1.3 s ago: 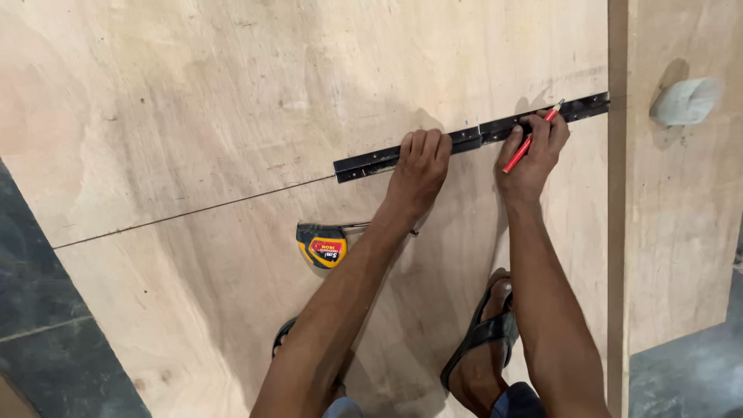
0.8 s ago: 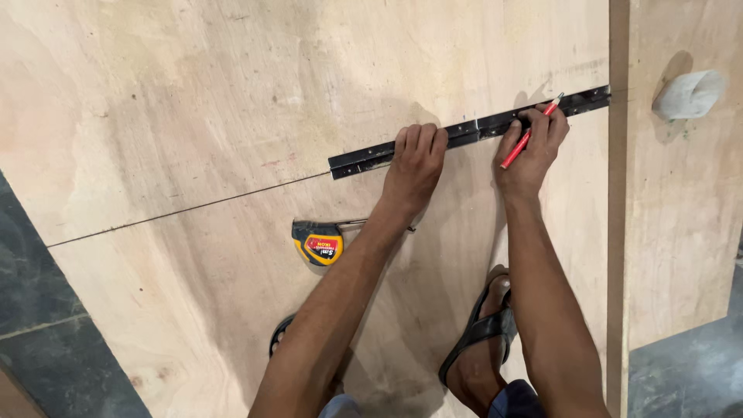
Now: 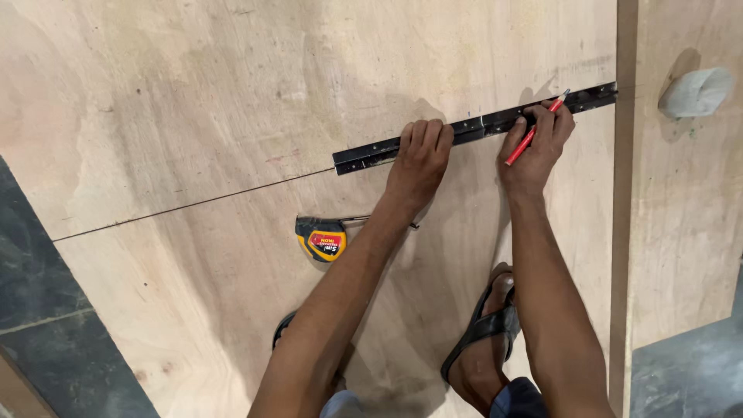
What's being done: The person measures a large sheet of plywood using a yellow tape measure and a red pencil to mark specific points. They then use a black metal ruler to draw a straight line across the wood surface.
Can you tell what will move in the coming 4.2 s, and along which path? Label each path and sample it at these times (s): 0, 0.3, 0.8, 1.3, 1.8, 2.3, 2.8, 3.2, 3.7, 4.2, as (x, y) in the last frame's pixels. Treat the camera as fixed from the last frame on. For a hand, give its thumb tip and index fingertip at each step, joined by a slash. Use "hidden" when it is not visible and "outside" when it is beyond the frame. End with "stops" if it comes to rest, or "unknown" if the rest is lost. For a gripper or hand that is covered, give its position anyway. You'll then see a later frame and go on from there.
long black metal hinge ruler: (475, 129) (475, 128) (464, 127) (353, 81) (341, 99) stops
yellow tape measure: (322, 239) (322, 239) (322, 239) (322, 239) (314, 257) (281, 236) (355, 186) (370, 179) (389, 176) (382, 180)
red pencil: (535, 129) (534, 128) (527, 129) (424, 69) (328, 262) (296, 265) (374, 181) (384, 174) (398, 174) (395, 172)
left hand: (435, 150)/(446, 128) (433, 150)/(446, 127) (423, 147)/(435, 125) (317, 98)/(318, 85) (262, 221)/(266, 200) (269, 233)/(280, 212) (34, 260)/(71, 254) (52, 237)/(63, 249) (45, 238)/(50, 248) (252, 227)/(233, 208)
right hand: (524, 121)/(528, 108) (523, 121)/(528, 108) (512, 117)/(519, 106) (405, 67)/(412, 52) (305, 275)/(307, 226) (258, 267)/(267, 223) (340, 193)/(348, 174) (356, 183)/(362, 169) (371, 182)/(379, 167) (369, 183)/(378, 170)

